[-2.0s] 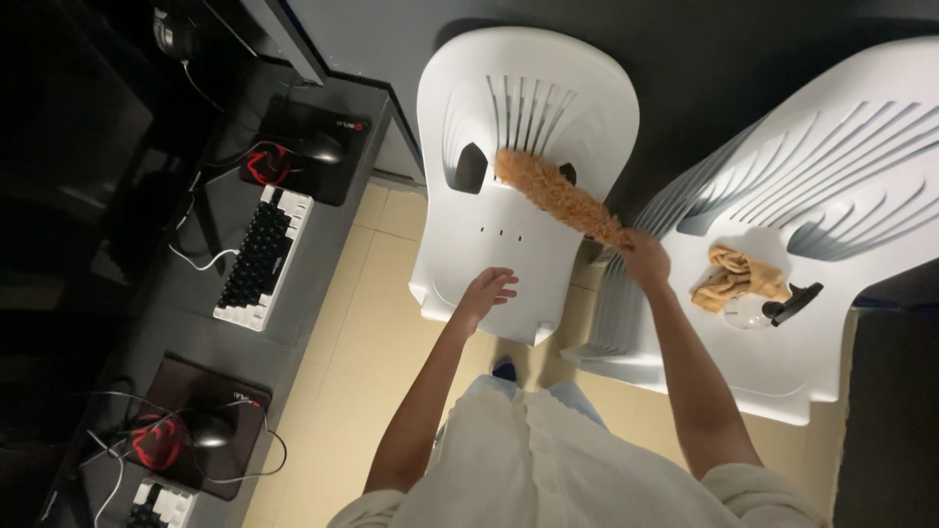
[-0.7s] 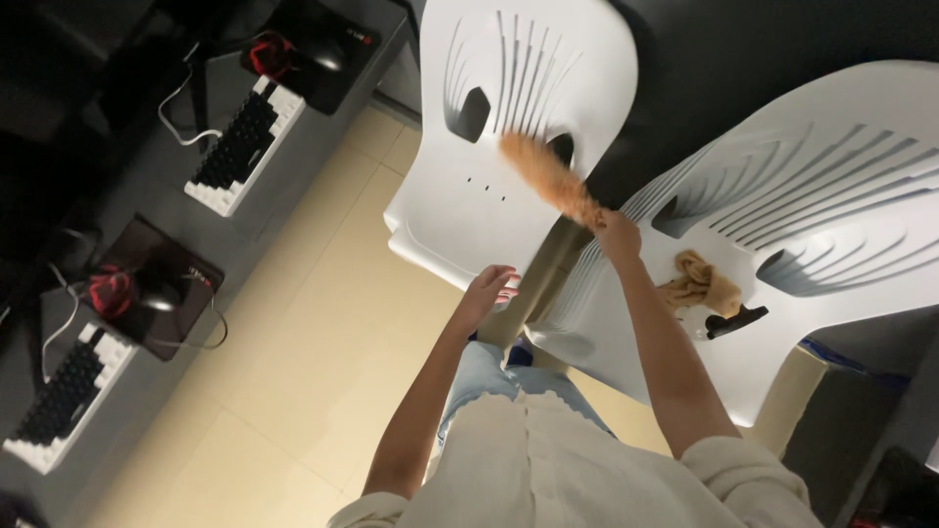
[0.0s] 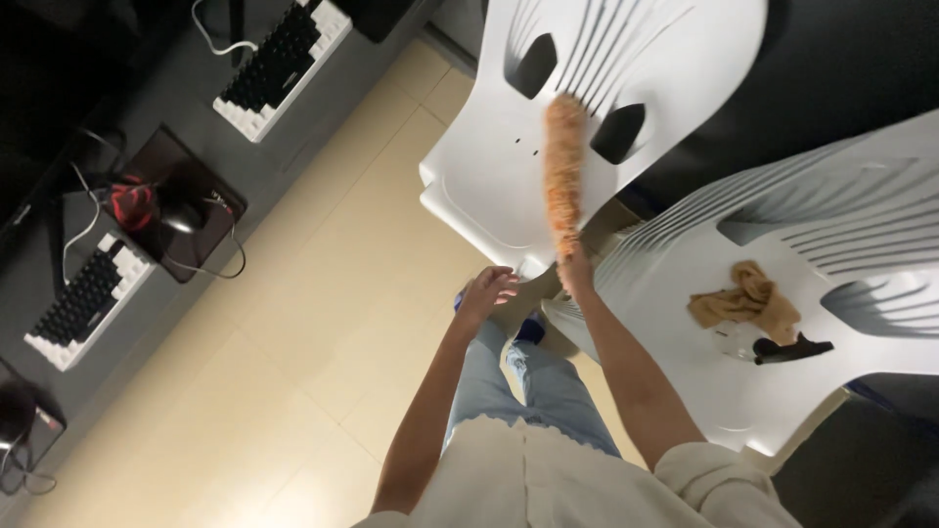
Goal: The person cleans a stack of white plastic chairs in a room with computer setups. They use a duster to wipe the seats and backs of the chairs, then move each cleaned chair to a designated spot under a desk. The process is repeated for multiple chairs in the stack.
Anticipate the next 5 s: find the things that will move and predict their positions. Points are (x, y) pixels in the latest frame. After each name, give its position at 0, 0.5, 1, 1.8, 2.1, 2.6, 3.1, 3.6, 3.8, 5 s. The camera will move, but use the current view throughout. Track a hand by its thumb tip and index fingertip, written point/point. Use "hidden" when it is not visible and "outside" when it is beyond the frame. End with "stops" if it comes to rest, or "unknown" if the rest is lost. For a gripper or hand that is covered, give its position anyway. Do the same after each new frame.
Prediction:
orange fluffy duster: (563, 176) (491, 177) (475, 222) (519, 194) (578, 178) (636, 141) (628, 170) (689, 271) (704, 288) (722, 270)
left hand: (505, 275)/(511, 270) (470, 282)/(478, 277) (452, 294)/(461, 292) (477, 297)/(486, 297) (487, 284)/(496, 283) (559, 261)/(568, 259) (618, 261)/(626, 261) (701, 342)/(699, 316) (705, 358)/(704, 335) (558, 198)/(560, 198)
right hand: (566, 250)/(565, 244) (513, 247)/(517, 231) (502, 294)/(503, 281) (550, 265)/(557, 250) (588, 255)/(592, 247) (670, 230)/(682, 215) (666, 266)/(671, 249) (694, 382)/(694, 370) (702, 400)/(708, 387) (579, 219)/(583, 207)

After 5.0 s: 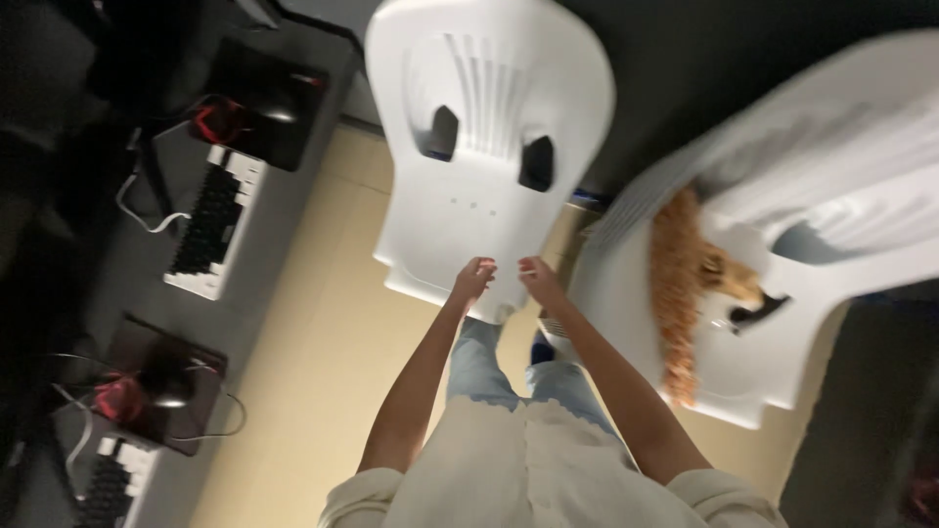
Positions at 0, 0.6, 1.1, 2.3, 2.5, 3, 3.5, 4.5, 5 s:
white plastic chair: (481, 175) (477, 169) (473, 173) (466, 159) (468, 150) (466, 147) (465, 138) (424, 258) (391, 440)
left hand: (492, 266)/(495, 262) (402, 210)/(374, 189) (397, 219)/(370, 215) (436, 115)/(423, 91) (424, 19)/(412, 15) (422, 5)/(428, 32) outside/(418, 4) (274, 233)/(308, 192) outside/(272, 484)
right hand: (519, 274)/(519, 261) (505, 232)/(530, 237) (494, 231)/(512, 243) (523, 227)/(525, 247) (528, 226)/(531, 239) (521, 196)/(534, 198) (537, 35)/(526, 47) (511, 285)/(525, 244) (490, 511)/(496, 424)

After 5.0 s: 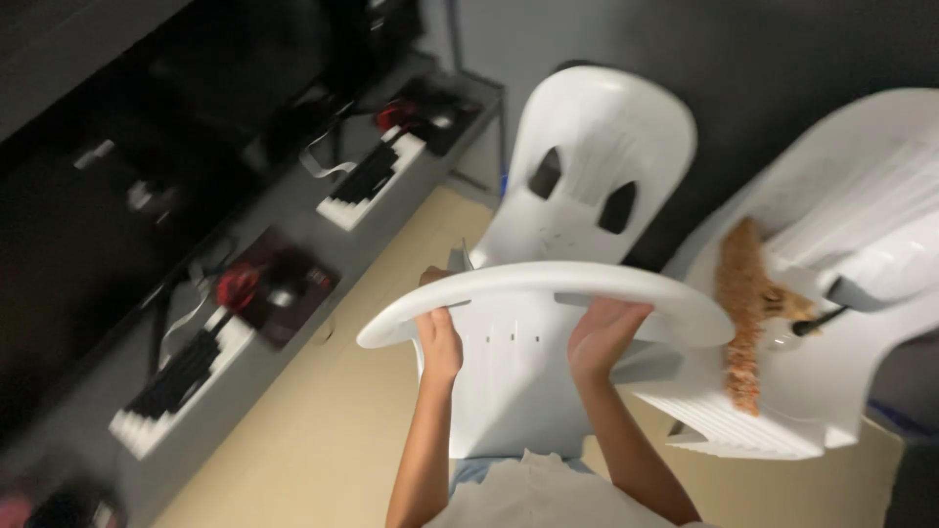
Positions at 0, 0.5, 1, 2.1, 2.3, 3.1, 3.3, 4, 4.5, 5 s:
white plastic chair: (516, 320) outside outside outside outside outside outside outside outside outside
left hand: (436, 297)/(453, 277) outside outside outside outside outside outside outside outside outside
right hand: (646, 312)/(646, 269) (382, 520)/(379, 478) outside outside outside outside outside outside outside outside

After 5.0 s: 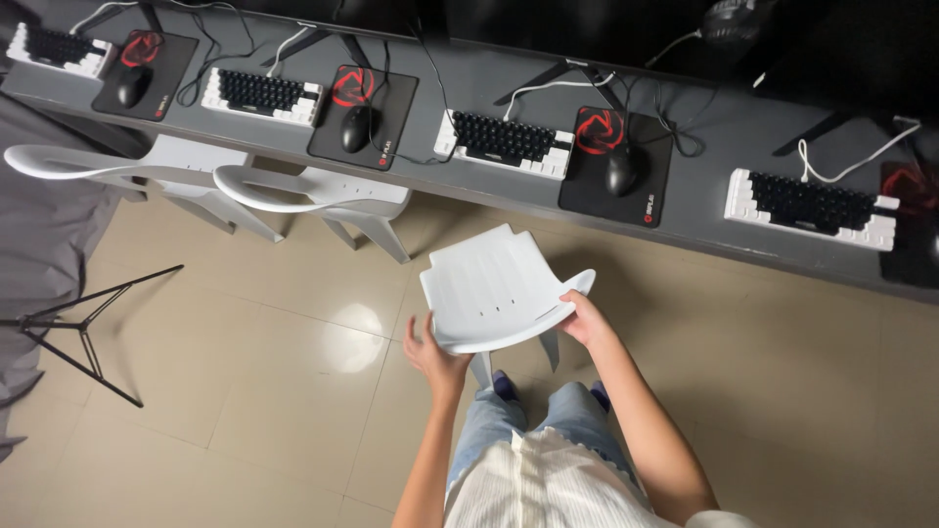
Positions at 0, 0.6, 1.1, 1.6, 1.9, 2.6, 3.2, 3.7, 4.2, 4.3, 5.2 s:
white plastic chair: (500, 308) (500, 309) (516, 292) (527, 292) (522, 297) (473, 259) hidden hidden hidden hidden hidden
left hand: (477, 348)/(435, 314) (455, 338)/(454, 333) (463, 309)/(466, 305) (468, 293)/(470, 287) (470, 296)/(473, 291) (501, 320)/(509, 318) (648, 330)/(658, 333) (713, 365)/(716, 374) (795, 435)/(788, 449) (805, 447)/(801, 461) (883, 487)/(869, 495)
right hand: (562, 295)/(552, 291) (564, 306)/(554, 301) (578, 315)/(574, 310) (574, 321)/(573, 312) (571, 321)/(568, 311) (554, 329)/(548, 323) (689, 387)/(686, 372) (746, 462)/(753, 446) outside/(784, 511) outside/(780, 517) outside

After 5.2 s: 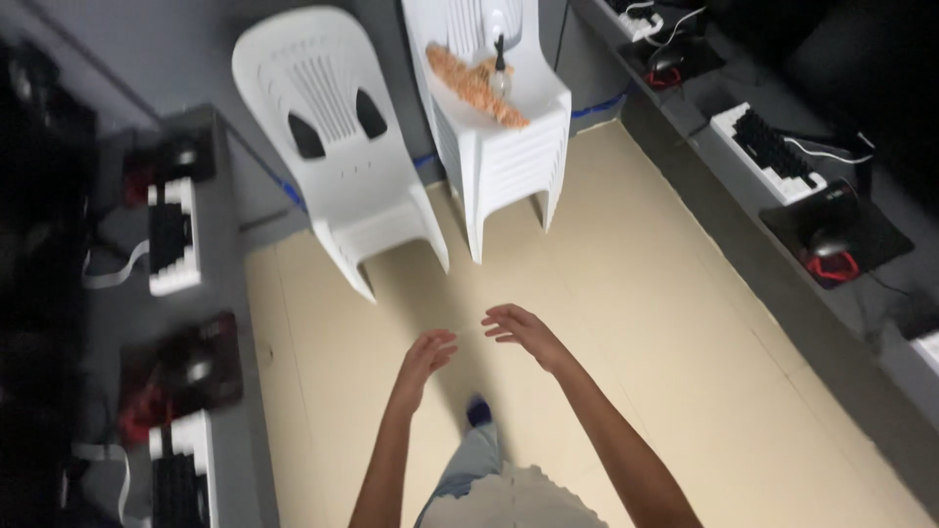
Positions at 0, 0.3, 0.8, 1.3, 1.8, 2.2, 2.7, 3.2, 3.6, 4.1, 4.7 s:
orange fluffy duster: (474, 87) (474, 87) (474, 87) outside outside (372, 52) (343, 146) (292, 170) (293, 170) (309, 131) outside
left hand: (436, 338)/(447, 332) (438, 254)/(448, 252) (457, 123)/(465, 126) (467, 96)/(473, 101) (458, 108)/(465, 112) (414, 144)/(416, 146) (349, 192)/(357, 195) (330, 200)/(337, 202) (318, 201)/(326, 203) (337, 193)/(345, 194) (355, 124)/(363, 125)
right hand: (499, 313)/(488, 312) (494, 256)/(484, 257) (490, 118)/(482, 122) (498, 108)/(501, 89) (482, 124)/(482, 127) (439, 157)/(437, 159) (413, 217)/(411, 211) (364, 231)/(360, 223) (369, 228)/(365, 220) (392, 195)/(393, 189) (403, 85)/(402, 77)

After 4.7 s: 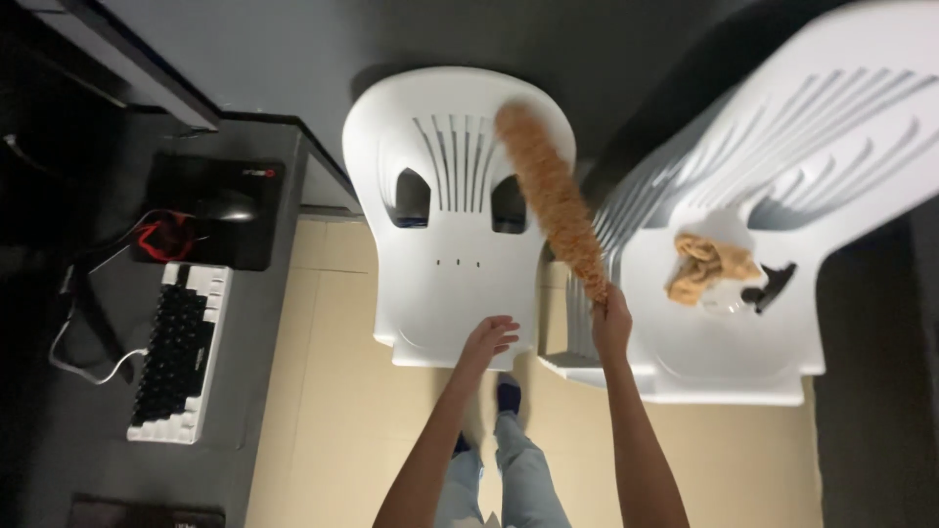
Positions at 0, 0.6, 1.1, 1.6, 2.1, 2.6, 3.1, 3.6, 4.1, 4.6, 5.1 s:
orange fluffy duster: (555, 199) (433, 147) (356, 212) (319, 181) (364, 170) (374, 141) (449, 199) (494, 212) (469, 225) (481, 236) (472, 203)
left hand: (500, 327)/(510, 319) (466, 266)/(473, 260) (436, 279)/(422, 273) (362, 281)/(337, 273) (328, 268)/(323, 248) (348, 252)/(343, 242) (477, 259)/(474, 242) (462, 262)/(467, 251) (460, 265)/(465, 257) (457, 264)/(461, 256) (450, 264)/(454, 257)
right hand: (600, 298)/(604, 281) (486, 234)/(483, 213) (431, 284)/(421, 283) (402, 307)/(390, 278) (437, 281)/(430, 263) (451, 275)/(443, 268) (531, 274)/(526, 253) (543, 294)/(545, 277) (532, 297)/(529, 285) (530, 294)/(529, 278) (537, 264)/(531, 267)

